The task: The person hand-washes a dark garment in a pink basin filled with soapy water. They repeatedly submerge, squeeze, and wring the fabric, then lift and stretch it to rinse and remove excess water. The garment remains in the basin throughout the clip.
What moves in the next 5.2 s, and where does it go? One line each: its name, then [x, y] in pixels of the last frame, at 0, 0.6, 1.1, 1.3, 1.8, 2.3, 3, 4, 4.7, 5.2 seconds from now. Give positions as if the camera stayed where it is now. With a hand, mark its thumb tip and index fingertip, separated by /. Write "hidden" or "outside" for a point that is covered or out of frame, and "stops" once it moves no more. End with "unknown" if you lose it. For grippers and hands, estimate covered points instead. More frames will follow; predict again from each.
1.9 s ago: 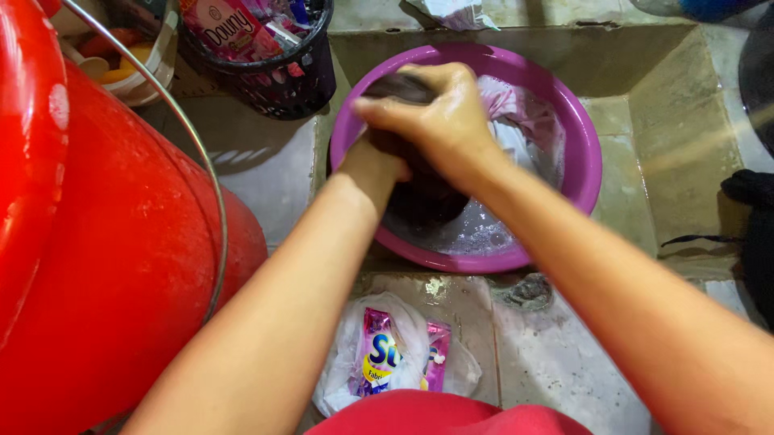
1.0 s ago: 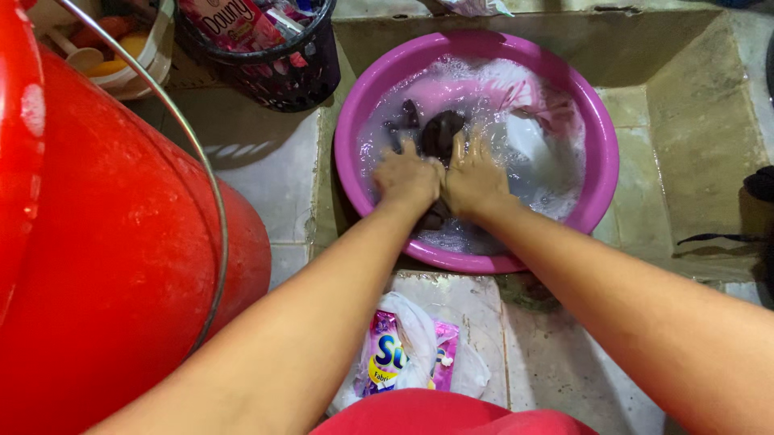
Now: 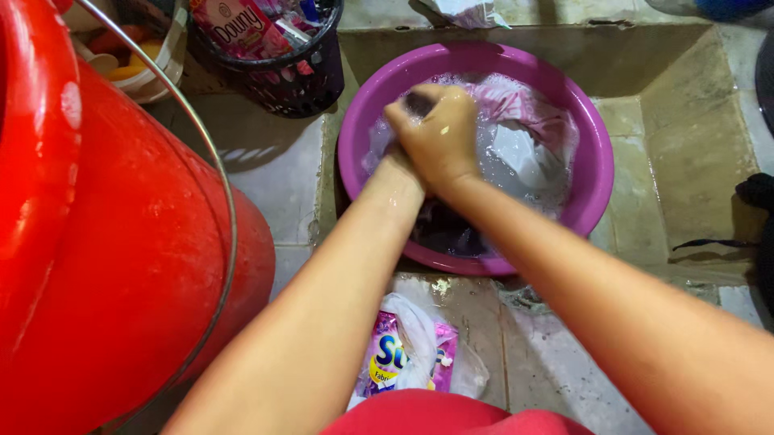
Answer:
dark brown garment: [435, 181] [429, 165] [440, 179] [454, 161] [429, 137] [436, 123] [451, 141] [444, 163] [435, 169] [451, 163]
left hand: [438, 112]/[453, 125] [394, 92]/[402, 86] [415, 82]/[441, 76] [431, 80]/[444, 97] [432, 66]/[445, 76] [420, 70]/[445, 93] [419, 97]/[421, 107] [431, 174]/[426, 142] [423, 118]/[438, 126] [430, 125]/[419, 133]
right hand: [393, 102]/[405, 107] [448, 164]/[455, 166] [383, 99]/[406, 82] [438, 64]/[450, 65] [418, 150]/[407, 122] [412, 140]/[438, 98] [476, 96]/[493, 108] [455, 221]/[453, 217] [411, 150]/[421, 129] [461, 103]/[483, 113]

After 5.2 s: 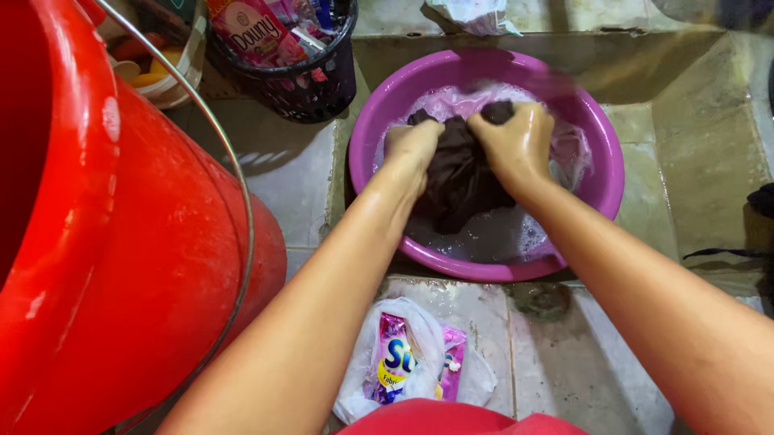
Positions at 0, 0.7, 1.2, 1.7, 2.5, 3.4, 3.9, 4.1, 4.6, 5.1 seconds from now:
dark brown garment: [460, 167] [449, 186] [446, 202] [438, 152] [455, 160] [450, 149] [438, 160] [453, 165] [443, 159] [438, 185]
left hand: [438, 129]/[427, 137] [461, 157]/[451, 151] [464, 184]/[451, 183] [391, 77]/[392, 71] [444, 104]/[470, 91] [456, 109]/[464, 111] [416, 96]/[456, 100] [441, 92]/[466, 92] [431, 110]/[391, 107] [429, 188]/[424, 172]
right hand: [471, 109]/[492, 117] [491, 163]/[475, 150] [486, 213]/[464, 185] [482, 168]/[492, 172] [428, 124]/[430, 113] [446, 165]/[465, 94] [410, 127]/[409, 116] [412, 95]/[434, 104] [476, 121]/[510, 90] [452, 199]/[454, 178]

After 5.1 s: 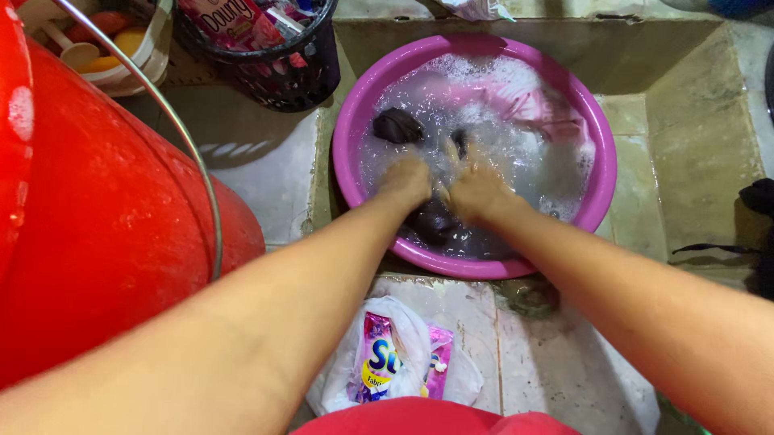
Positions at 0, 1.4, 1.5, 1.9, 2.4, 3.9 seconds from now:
dark brown garment: [429, 181] [464, 163] [458, 171] [465, 146] [443, 140] [440, 139]
left hand: [420, 185]/[416, 167] [450, 109]/[453, 131] [472, 116]/[461, 131] [436, 149]/[403, 118] [441, 54]/[439, 55] [423, 163]/[400, 123]
right hand: [443, 197]/[446, 174] [456, 92]/[472, 101] [480, 95]/[501, 104] [554, 74]/[538, 92] [467, 127]/[479, 89] [431, 187]/[442, 122]

